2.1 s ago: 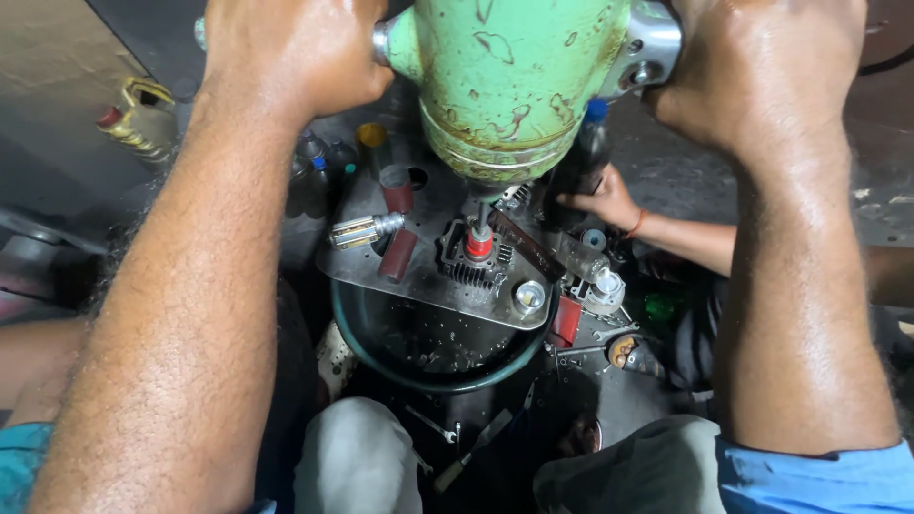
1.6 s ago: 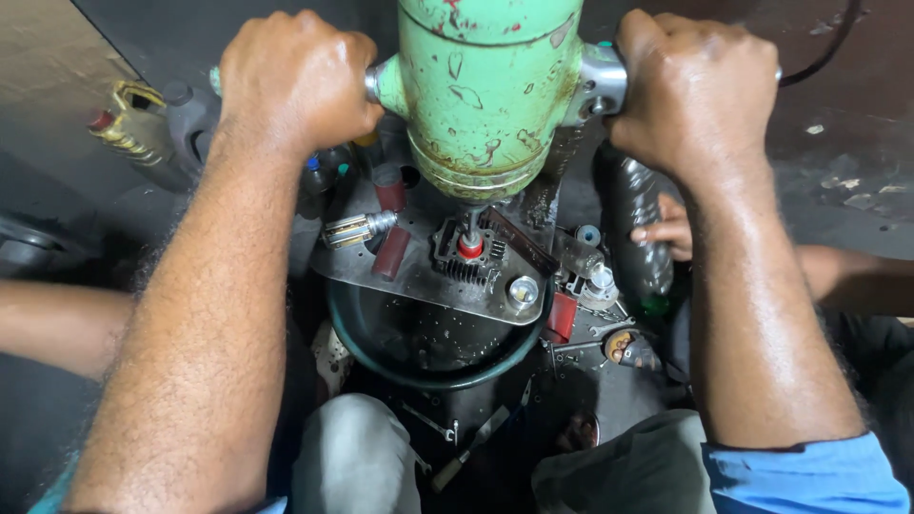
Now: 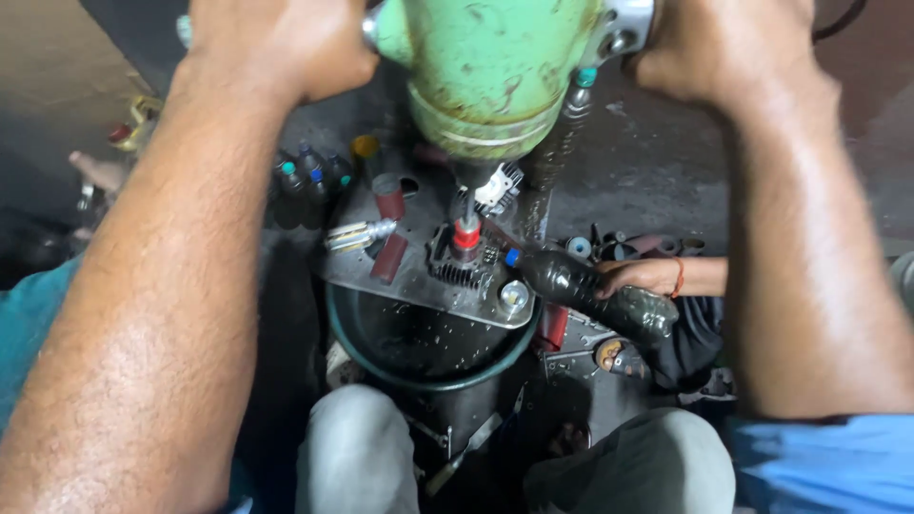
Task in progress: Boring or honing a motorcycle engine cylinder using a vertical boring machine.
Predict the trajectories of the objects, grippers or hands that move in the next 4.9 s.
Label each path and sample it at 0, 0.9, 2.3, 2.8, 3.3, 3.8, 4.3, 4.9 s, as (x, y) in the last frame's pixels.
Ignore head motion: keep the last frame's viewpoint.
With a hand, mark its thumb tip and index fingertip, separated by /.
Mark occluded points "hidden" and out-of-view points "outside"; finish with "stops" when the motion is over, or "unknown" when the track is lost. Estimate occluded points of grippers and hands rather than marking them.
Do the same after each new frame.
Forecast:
green honing machine head with two handles: hidden (464, 95) (503, 66) (433, 37) (433, 45) (473, 106) (480, 89) (487, 61)

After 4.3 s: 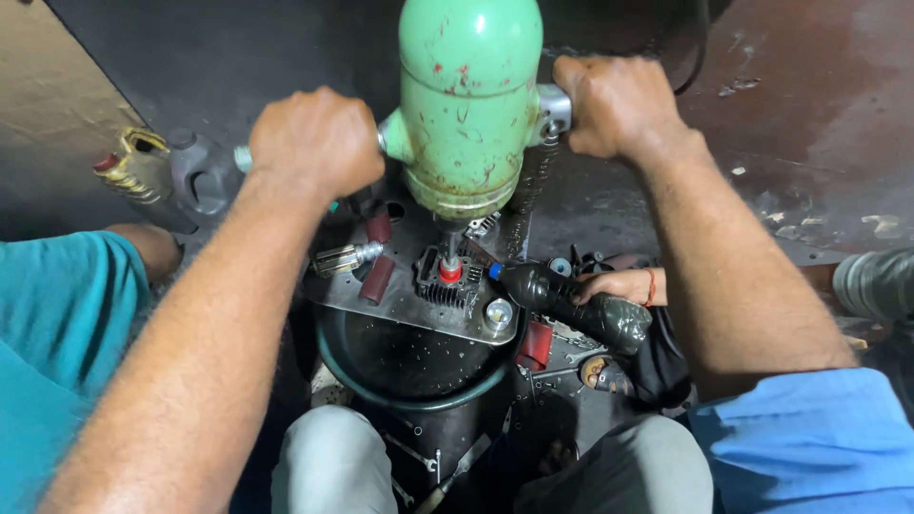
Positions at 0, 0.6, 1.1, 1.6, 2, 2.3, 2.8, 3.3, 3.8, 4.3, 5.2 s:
green honing machine head with two handles: (466, 103) (471, 80) (460, 98) (463, 117) (467, 131) (479, 110) (482, 88) (469, 95) (464, 116) (462, 130) (476, 81)
left hand: (355, 155)/(351, 146) (342, 92)/(340, 76) (338, 98)/(340, 66) (351, 132)/(345, 101) (365, 168)/(358, 148) (362, 152)/(361, 145) (362, 95)/(356, 74) (348, 95)/(347, 54) (351, 126)/(343, 95) (361, 168)/(356, 152) (343, 98)/(343, 91)
right hand: (580, 125)/(578, 89) (592, 84)/(582, 39) (605, 107)/(604, 66) (593, 135)/(593, 109) (573, 139)/(576, 121) (585, 125)/(582, 90) (595, 85)/(597, 53) (596, 103)/(588, 52) (598, 126)/(595, 101) (567, 137)/(571, 118) (601, 99)/(595, 55)

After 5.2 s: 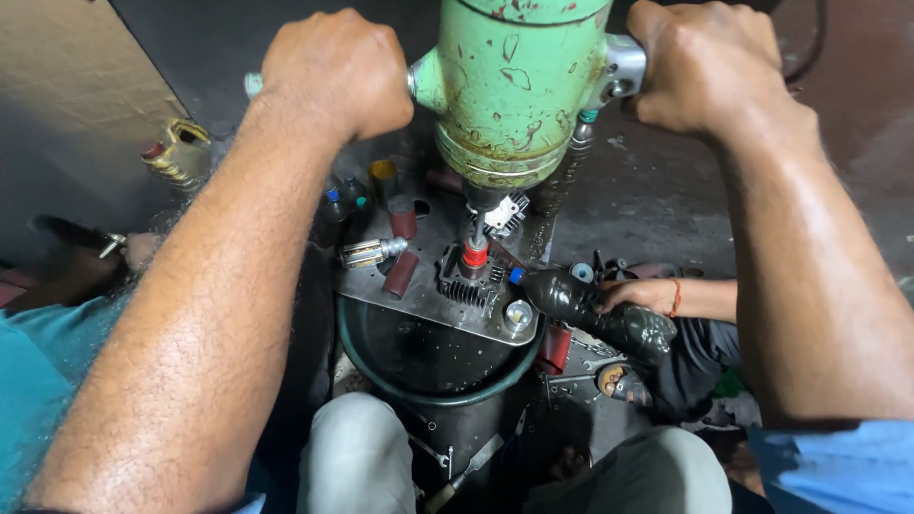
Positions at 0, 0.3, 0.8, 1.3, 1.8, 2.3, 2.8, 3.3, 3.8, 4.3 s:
green honing machine head with two handles: (514, 79) (504, 86) (500, 119) (512, 131) (514, 82) (504, 89) (494, 129) (506, 138) (516, 85) (502, 96)
left hand: (372, 95)/(371, 87) (371, 95)/(373, 66) (387, 144)/(376, 113) (401, 180)/(400, 174) (375, 102)/(373, 94) (371, 95)/(369, 60) (378, 152)/(369, 121) (397, 185)/(394, 179) (384, 101)/(379, 86) (374, 105)/(372, 74)
right hand: (650, 100)/(647, 51) (655, 112)/(661, 78) (631, 158)/(639, 133) (609, 145)/(609, 120) (641, 98)/(642, 52) (661, 116)/(671, 83) (632, 169)/(636, 144) (602, 149)/(601, 118) (639, 88)/(629, 44) (650, 118)/(657, 92)

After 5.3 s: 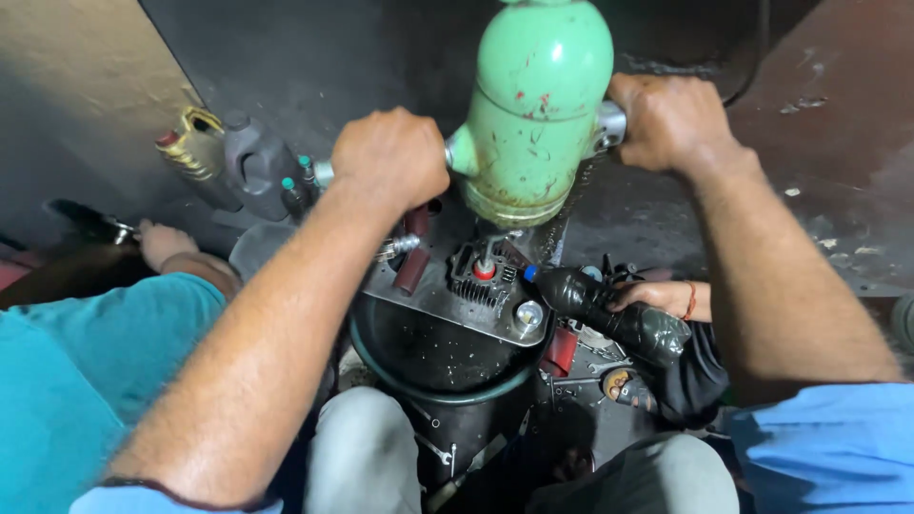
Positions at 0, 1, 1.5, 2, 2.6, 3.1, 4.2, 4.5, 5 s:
green honing machine head with two handles: (533, 114) (540, 94) (527, 130) (537, 116) (542, 86) (522, 110) (542, 93) (549, 82) (519, 99)
left hand: (416, 165)/(415, 157) (409, 105)/(405, 74) (413, 155)/(405, 132) (422, 162)/(419, 155) (411, 94)/(410, 82) (404, 126)/(396, 96) (410, 119)/(410, 109) (412, 97)/(410, 87) (398, 122)/(396, 93)
right hand: (629, 140)/(622, 102) (663, 127)/(685, 109) (632, 167)/(649, 149) (627, 139)/(616, 88) (654, 98)/(649, 47) (646, 140)/(652, 117) (648, 106)/(640, 57) (662, 107)/(663, 52) (649, 147)/(656, 113)

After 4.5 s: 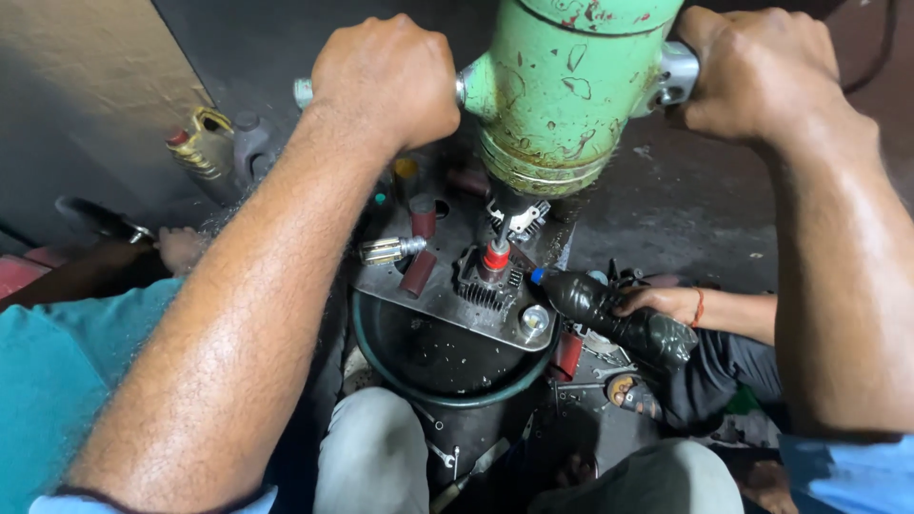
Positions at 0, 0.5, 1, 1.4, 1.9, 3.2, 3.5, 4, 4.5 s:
green honing machine head with two handles: (568, 83) (536, 101) (532, 138) (554, 118) (552, 91) (543, 129) (543, 99) (543, 103) (540, 128)
left hand: (420, 99)/(418, 88) (405, 125)/(403, 95) (416, 173)/(412, 154) (432, 167)/(430, 160) (404, 100)/(404, 89) (427, 176)/(425, 170) (409, 115)/(407, 106) (405, 108)/(412, 87) (413, 148)/(408, 122)
right hand: (689, 110)/(693, 50) (676, 153)/(686, 117) (633, 171)/(650, 151) (642, 135)/(637, 94) (672, 112)/(690, 63) (630, 141)/(627, 108) (658, 121)/(659, 71) (677, 118)/(691, 83) (659, 158)/(671, 141)

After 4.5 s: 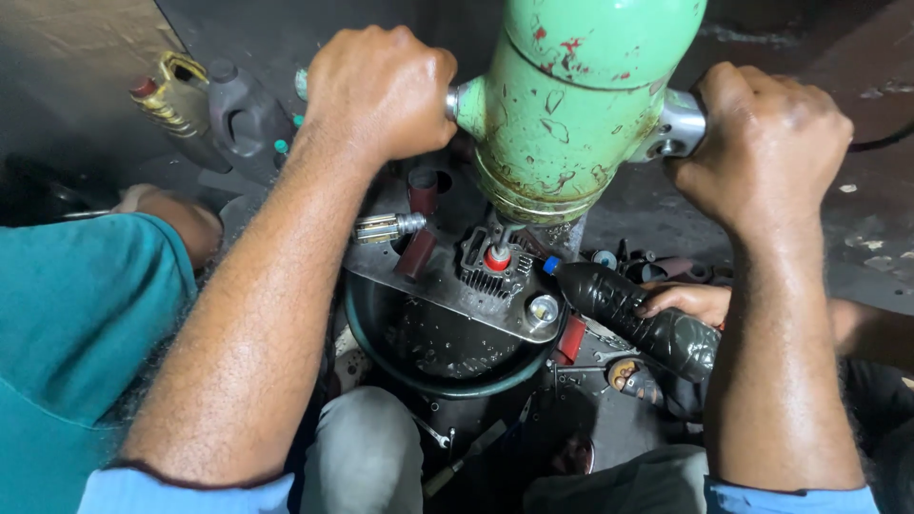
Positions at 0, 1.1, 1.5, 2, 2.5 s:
green honing machine head with two handles: (576, 103) (579, 69) (569, 89) (569, 118) (584, 87)
left hand: (432, 120)/(428, 91) (424, 53)/(427, 24) (419, 84)/(429, 50) (438, 149)/(437, 133) (440, 105)/(436, 92)
right hand: (706, 142)/(725, 123) (715, 99)/(728, 23) (730, 116)/(739, 88) (675, 136)/(696, 120) (691, 108)/(702, 52)

